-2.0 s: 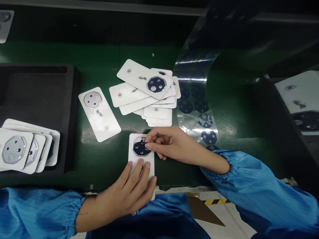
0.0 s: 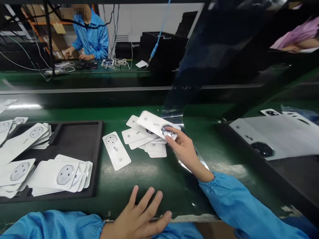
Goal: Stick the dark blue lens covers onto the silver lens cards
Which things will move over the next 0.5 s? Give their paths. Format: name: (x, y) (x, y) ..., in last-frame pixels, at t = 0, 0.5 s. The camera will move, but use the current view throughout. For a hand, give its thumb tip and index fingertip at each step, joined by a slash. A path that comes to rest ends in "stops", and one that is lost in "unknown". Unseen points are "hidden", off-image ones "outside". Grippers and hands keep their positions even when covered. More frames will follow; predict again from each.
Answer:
white lens card: (158, 126) (145, 140)
dark blue lens cover: (168, 131) (154, 138)
left hand: (159, 227)/(171, 213) (156, 217)/(158, 185)
right hand: (167, 135)/(165, 129) (179, 127)/(182, 119)

